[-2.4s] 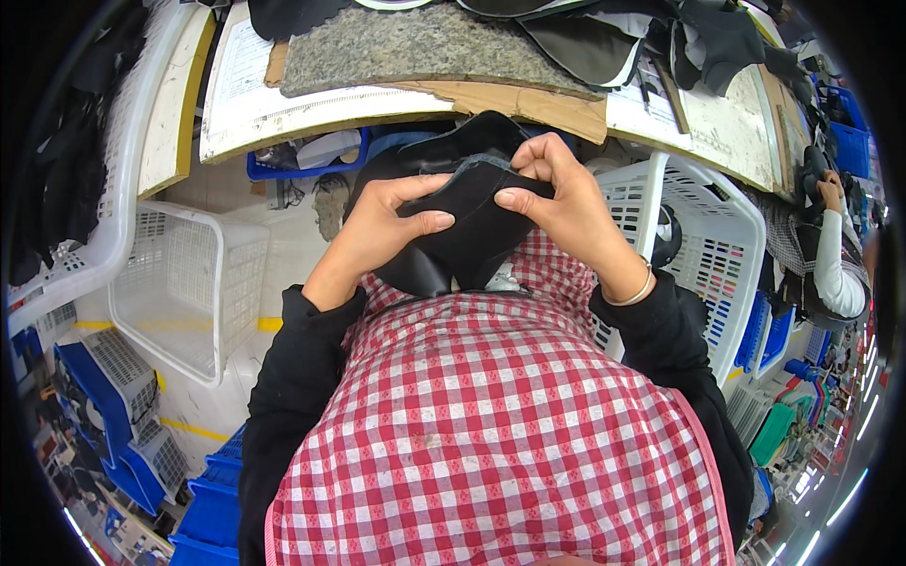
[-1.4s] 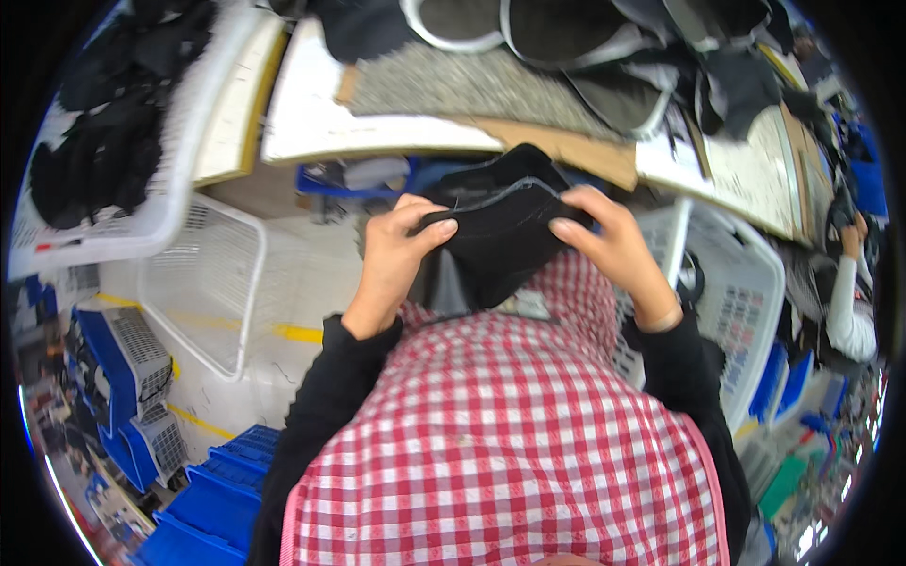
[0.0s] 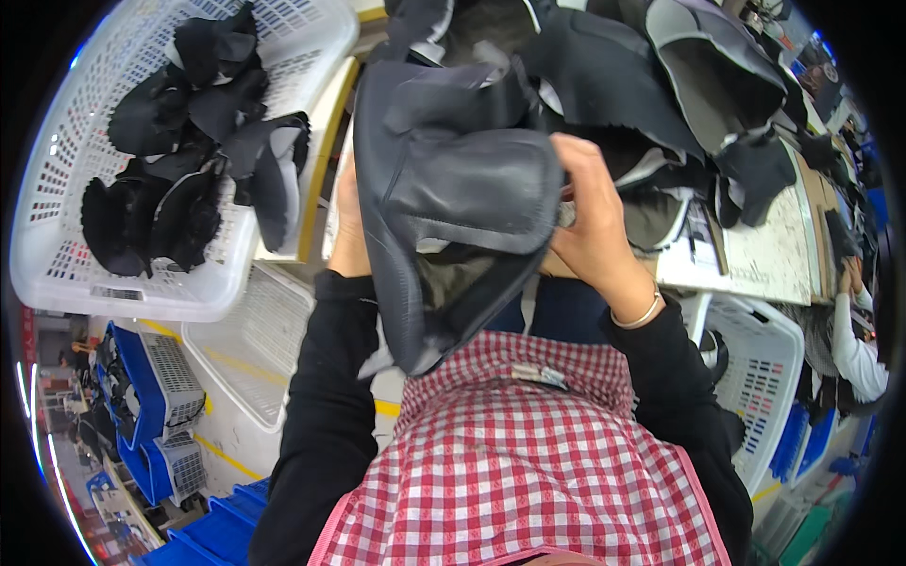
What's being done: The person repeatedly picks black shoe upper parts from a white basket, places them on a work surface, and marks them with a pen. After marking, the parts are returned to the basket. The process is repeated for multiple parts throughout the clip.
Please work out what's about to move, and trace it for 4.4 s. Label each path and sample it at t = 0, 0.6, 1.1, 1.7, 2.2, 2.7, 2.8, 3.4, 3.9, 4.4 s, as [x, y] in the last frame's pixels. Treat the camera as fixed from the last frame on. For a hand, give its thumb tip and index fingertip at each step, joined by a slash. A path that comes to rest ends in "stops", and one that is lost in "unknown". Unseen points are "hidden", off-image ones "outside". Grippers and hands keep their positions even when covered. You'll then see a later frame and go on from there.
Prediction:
black leather shoe upper: [453, 212] [532, 237] [496, 230] [508, 241] [480, 283] [508, 333] [525, 343] [553, 324] [564, 314] [554, 317]
left hand: [319, 137]/[355, 121] [411, 206]/[391, 159] [427, 183]/[444, 170] [448, 260]/[450, 203] [464, 327]/[469, 310] [493, 385]/[502, 377] [515, 393]/[522, 386] [521, 354]/[532, 325] [526, 307]/[526, 304] [529, 284]/[516, 282]
right hand: [525, 218]/[544, 146] [599, 246]/[589, 223] [584, 274]/[589, 243] [589, 247]/[597, 212] [591, 351]/[591, 331] [580, 385]/[584, 371] [588, 394]/[592, 372] [549, 350]/[549, 342] [526, 360]/[532, 355] [539, 363]/[542, 359]

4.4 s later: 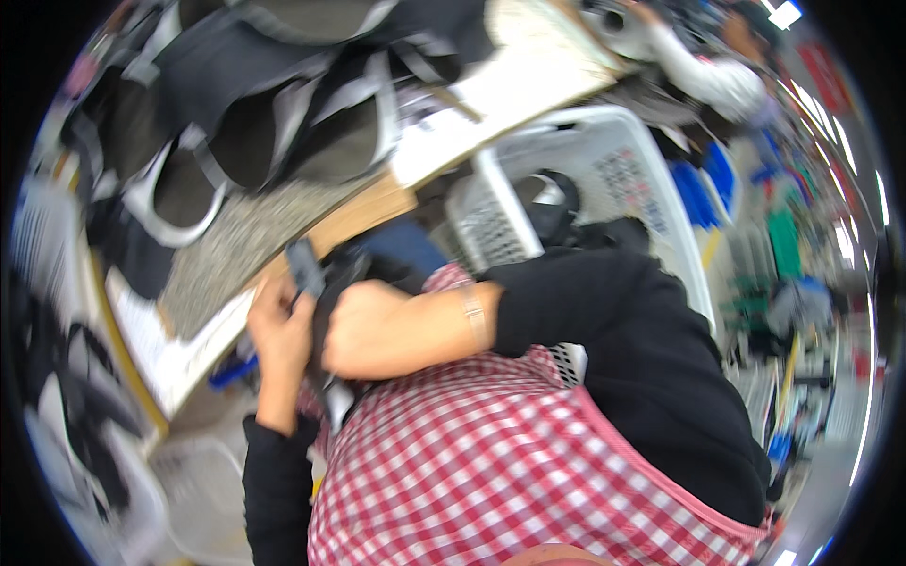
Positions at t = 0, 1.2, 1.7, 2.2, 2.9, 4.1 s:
black leather shoe upper: [340, 304] [347, 345] [351, 344] [346, 346] [357, 338] [352, 340]
left hand: [301, 296]/[289, 305] [367, 376]/[323, 305] [330, 354]/[325, 332] [307, 354]/[305, 340] [326, 326]/[338, 322] [331, 342]/[334, 326]
right hand: [357, 356]/[358, 350] [377, 341]/[370, 333] [348, 325]/[342, 318] [373, 328]/[354, 315] [376, 324]/[364, 309] [357, 320]/[352, 295]

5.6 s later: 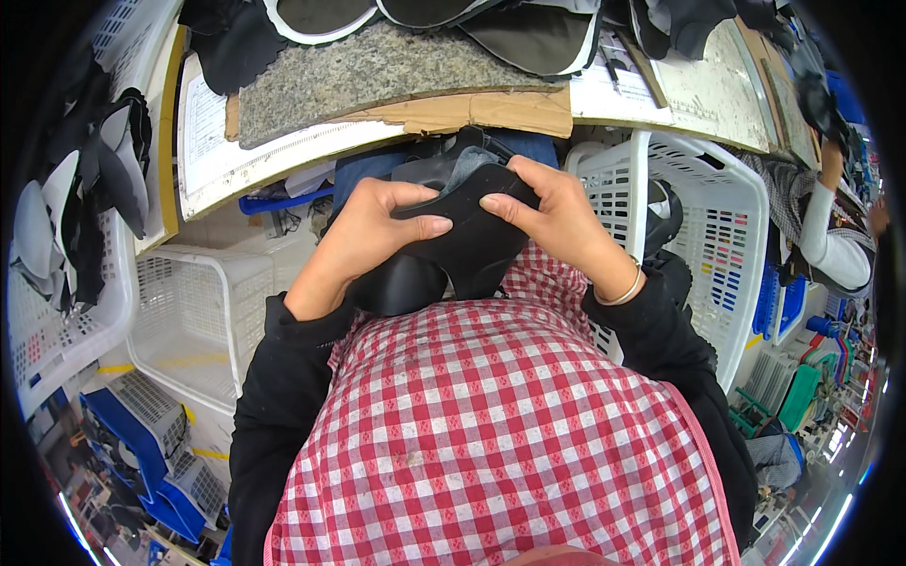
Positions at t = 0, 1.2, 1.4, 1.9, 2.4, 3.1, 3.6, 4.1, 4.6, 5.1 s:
left hand: [447, 225]/[444, 207] [460, 178]/[471, 167] [457, 179]/[468, 167] [474, 200]/[474, 185] [460, 198]/[463, 193] [470, 169]/[474, 177] [473, 172]/[475, 180] [457, 173]/[466, 179] [463, 169]/[471, 173] [482, 164]/[486, 168]
right hand: [485, 202]/[499, 187] [497, 201]/[524, 181] [497, 202]/[524, 183] [500, 199]/[510, 186] [489, 215]/[493, 197] [467, 216]/[487, 190] [465, 217]/[492, 190] [466, 221]/[513, 200] [474, 215]/[514, 199] [484, 198]/[501, 180]

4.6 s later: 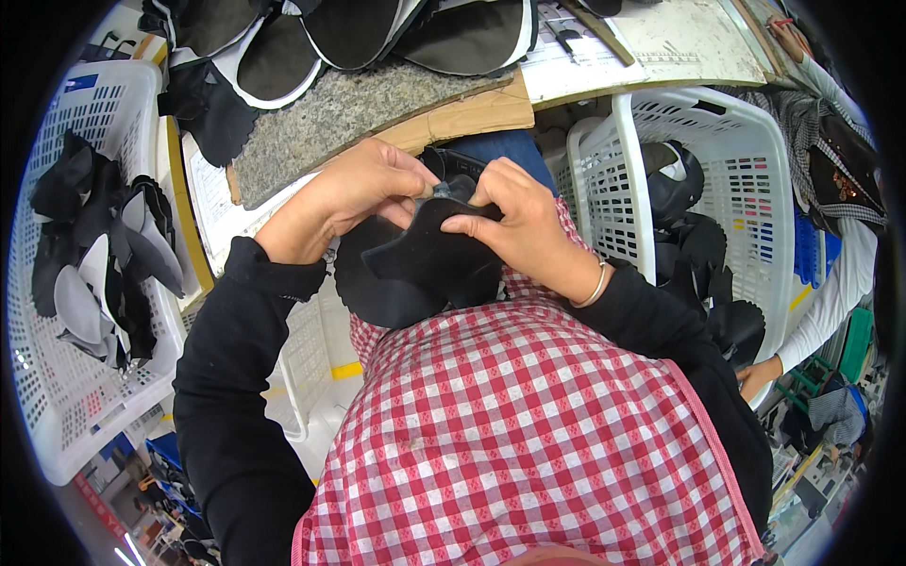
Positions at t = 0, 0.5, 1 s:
left hand: [428, 187]/[441, 188] [436, 180]/[445, 182] [452, 207]/[450, 196]
right hand: [447, 227]/[482, 203] [451, 210]/[466, 188] [460, 215]/[479, 198]

